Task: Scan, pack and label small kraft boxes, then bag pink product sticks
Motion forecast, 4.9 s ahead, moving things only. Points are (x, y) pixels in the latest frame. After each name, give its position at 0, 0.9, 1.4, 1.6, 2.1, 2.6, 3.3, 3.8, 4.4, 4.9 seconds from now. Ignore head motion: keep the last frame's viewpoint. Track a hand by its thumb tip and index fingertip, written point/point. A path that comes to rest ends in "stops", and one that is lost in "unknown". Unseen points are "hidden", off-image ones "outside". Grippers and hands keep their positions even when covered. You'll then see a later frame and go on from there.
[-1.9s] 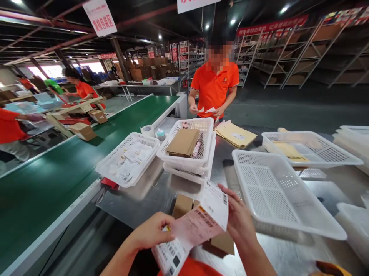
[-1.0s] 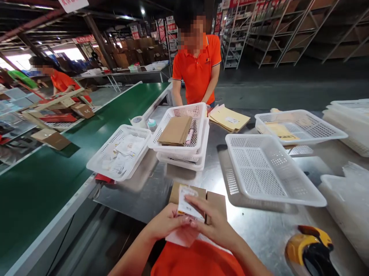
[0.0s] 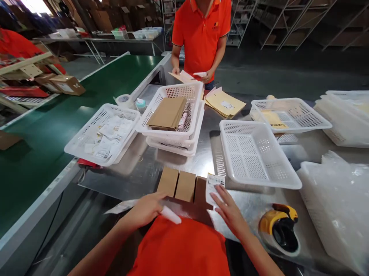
strip of white shipping labels: (156, 209) (185, 209) (179, 196) (176, 190) (165, 195) (165, 207) (186, 207) (184, 210) (186, 217) (154, 215)
left hand: (160, 212)/(165, 217) (182, 207)/(187, 209) unknown
right hand: (218, 204)/(214, 193) (206, 209)/(200, 198) (193, 186)/(197, 173) (197, 179)/(197, 172) (170, 208)/(166, 201) (173, 200)/(175, 203) (189, 168)/(191, 173) (190, 169)/(190, 172) (190, 169)/(190, 173) (170, 185)/(179, 172)

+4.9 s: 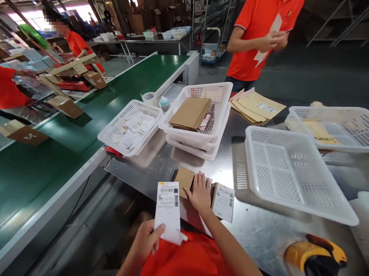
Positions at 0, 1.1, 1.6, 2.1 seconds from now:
strip of white shipping labels: (168, 212) (181, 201) (171, 212) (169, 207)
left hand: (166, 221)/(162, 236) (202, 209)/(193, 212) (163, 231)/(155, 239) (160, 224)/(153, 230)
right hand: (184, 186)/(195, 174) (191, 187)/(192, 188) (187, 173)/(187, 177) (189, 167)/(187, 170)

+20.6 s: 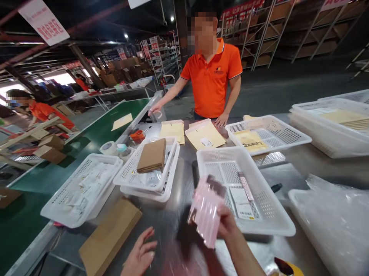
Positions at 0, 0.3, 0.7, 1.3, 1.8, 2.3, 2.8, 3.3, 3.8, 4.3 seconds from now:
bundle of pink product sticks: (208, 210) (178, 255) (166, 260) (144, 257) (155, 255) outside (164, 261) (183, 256) (187, 259) (182, 258)
single pink product stick: (246, 186) (246, 186) (246, 186) (237, 177) (173, 244) (159, 271) (166, 257) (183, 243) (188, 242) (184, 241)
left hand: (155, 247)/(152, 226) (180, 252)/(174, 212) (160, 269)/(176, 242) (126, 252)/(165, 234) (146, 251)/(168, 235) (154, 273)/(164, 245) (163, 270)/(174, 248) (162, 250)/(162, 241) (178, 246)/(178, 234) (173, 268)/(172, 247)
right hand: (215, 208)/(199, 194) (180, 257)/(174, 230) (195, 215)/(198, 209) (239, 179)/(241, 177) (169, 254)/(171, 235) (157, 262)/(158, 244) outside/(176, 231) outside/(190, 236) outside/(203, 246) outside/(187, 243)

